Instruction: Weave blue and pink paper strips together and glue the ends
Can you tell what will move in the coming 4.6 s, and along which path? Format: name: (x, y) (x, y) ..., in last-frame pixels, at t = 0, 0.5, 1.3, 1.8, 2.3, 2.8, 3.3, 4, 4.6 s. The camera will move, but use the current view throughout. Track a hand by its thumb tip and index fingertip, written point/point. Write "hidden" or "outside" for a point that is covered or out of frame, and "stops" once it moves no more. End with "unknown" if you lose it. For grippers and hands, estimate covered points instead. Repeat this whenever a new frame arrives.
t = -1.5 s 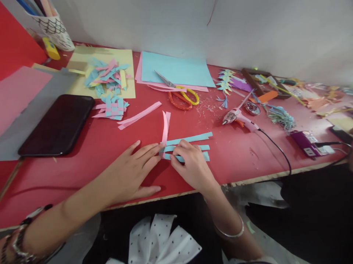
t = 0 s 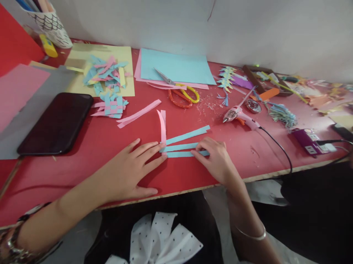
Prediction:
bunch of blue paper strips: (183, 145) (183, 144) (180, 145) (180, 146) (183, 146) (177, 149) (177, 150) (178, 150) (180, 150)
left hand: (159, 189)/(165, 158) (164, 199)/(168, 159) (164, 197)/(168, 159) (165, 197)/(168, 160) (164, 197)/(168, 160) (162, 196)/(167, 157) (163, 196)/(167, 158) (163, 193)/(166, 158) (162, 192)/(167, 159)
right hand: (193, 150)/(198, 156) (186, 145)/(191, 132) (184, 143)/(185, 149) (185, 143)/(188, 149) (196, 136)/(195, 136) (179, 143)/(181, 141) (180, 146)/(179, 145) (174, 137)/(179, 143) (174, 142)/(178, 146)

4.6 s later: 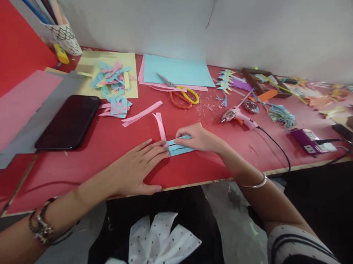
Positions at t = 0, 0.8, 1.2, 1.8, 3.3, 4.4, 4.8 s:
bunch of blue paper strips: (180, 147) (180, 148) (180, 148) (187, 145) (186, 146) (186, 148) (190, 146)
long pink paper strip: (142, 114) (142, 114) (142, 114) (142, 114) (153, 111) (163, 107) (163, 107)
left hand: (163, 186)/(168, 155) (163, 185)/(168, 155) (164, 185)/(168, 157) (163, 185)/(168, 156) (161, 183)/(169, 155) (164, 177)/(167, 157) (163, 159)/(167, 157)
right hand: (174, 140)/(178, 144) (174, 140)/(178, 146) (174, 140)/(177, 146) (201, 134)/(201, 138) (169, 107)/(164, 108) (187, 146)/(177, 145) (203, 145)/(203, 142)

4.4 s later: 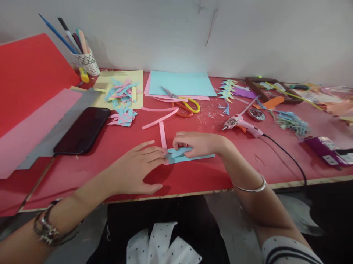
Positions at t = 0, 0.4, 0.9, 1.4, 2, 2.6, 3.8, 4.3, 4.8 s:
bunch of blue paper strips: (185, 155) (189, 153) (187, 150) (182, 153) (185, 155) (181, 152) (166, 156) (179, 151) (180, 150)
left hand: (162, 184)/(166, 164) (161, 166)/(166, 164) (161, 168)/(168, 163) (176, 168)/(166, 165) (167, 157)/(165, 163) (169, 155)/(166, 164) (171, 154)/(164, 161) (167, 151)/(161, 162) (167, 153)/(161, 163)
right hand: (186, 153)/(177, 153) (202, 153)/(202, 149) (196, 156)/(203, 141) (189, 148)/(196, 123) (191, 158)/(189, 141) (199, 147)/(192, 153) (171, 149)/(163, 154) (198, 143)/(194, 129) (200, 146)/(198, 145)

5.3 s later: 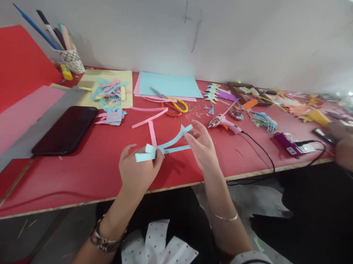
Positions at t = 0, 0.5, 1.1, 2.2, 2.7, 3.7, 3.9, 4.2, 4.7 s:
bunch of blue paper strips: (170, 144) (165, 145) (150, 144) (148, 135) (150, 135) (148, 136) stops
folded pink paper strip: (153, 134) (153, 134) (152, 130) (151, 129) stops
long pink paper strip: (153, 115) (153, 115) (153, 115) (153, 115) (153, 115) (186, 96) (186, 116) (182, 158) (177, 157)
left hand: (158, 149)/(152, 158) (161, 148)/(152, 156) (164, 146)/(154, 153) (156, 139)/(148, 151) (155, 140)/(149, 147) (154, 141)/(151, 146) (155, 142)/(151, 150) stops
right hand: (185, 134)/(190, 122) (173, 149)/(160, 136) (167, 147)/(151, 144) (168, 148)/(156, 133) (175, 125)/(162, 123) (184, 99)/(180, 103) (184, 132)/(182, 132) (176, 157)/(172, 159) (175, 156)/(169, 160)

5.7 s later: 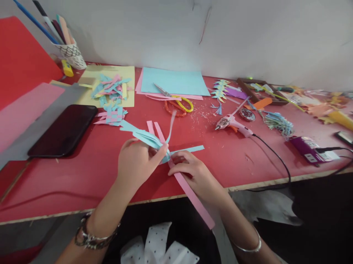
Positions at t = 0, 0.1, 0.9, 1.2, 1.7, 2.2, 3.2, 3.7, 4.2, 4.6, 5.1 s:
bunch of blue paper strips: (154, 143) (163, 143) (182, 149) (180, 149) (179, 149) (178, 148) (178, 149) (178, 149) (178, 150) (177, 149) (174, 150)
folded pink paper strip: (151, 129) (151, 127) (154, 135) (152, 136) stops
long pink paper strip: (180, 176) (178, 177) (177, 174) (176, 172) (172, 170) stops
left hand: (164, 145)/(156, 157) (165, 146)/(158, 152) (162, 159)/(164, 152) (156, 161)/(161, 159) (155, 163)/(159, 165) (155, 161)/(158, 164) (156, 160)/(158, 164) (156, 160)/(157, 164) (156, 161)/(157, 164) (160, 164)/(158, 164) (165, 165)/(157, 165)
right hand: (179, 170)/(167, 179) (179, 171)/(167, 179) (182, 173)/(170, 174) (181, 172)/(167, 171) (191, 159)/(182, 152) (195, 152)/(189, 148) (197, 147)/(196, 155) (195, 149)/(194, 150) (194, 152)/(196, 155) (187, 144)/(182, 141) (183, 143)/(180, 143)

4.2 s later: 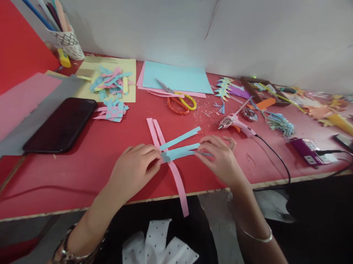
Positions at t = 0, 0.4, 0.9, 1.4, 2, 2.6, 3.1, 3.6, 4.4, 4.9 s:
left hand: (158, 159)/(159, 162) (162, 163)/(160, 162) (167, 163)/(159, 163) (166, 162)/(159, 163) (166, 163)/(159, 162) (167, 162)/(159, 162) (167, 161)/(159, 161) (161, 154)/(160, 159) stops
right hand: (197, 151)/(198, 154) (192, 143)/(187, 141) (189, 142)/(185, 142) (206, 140)/(202, 144) (178, 159)/(168, 153) (171, 156)/(161, 150) (168, 157)/(160, 150) (181, 166)/(163, 161) (190, 140)/(184, 134) (186, 128)/(182, 118)

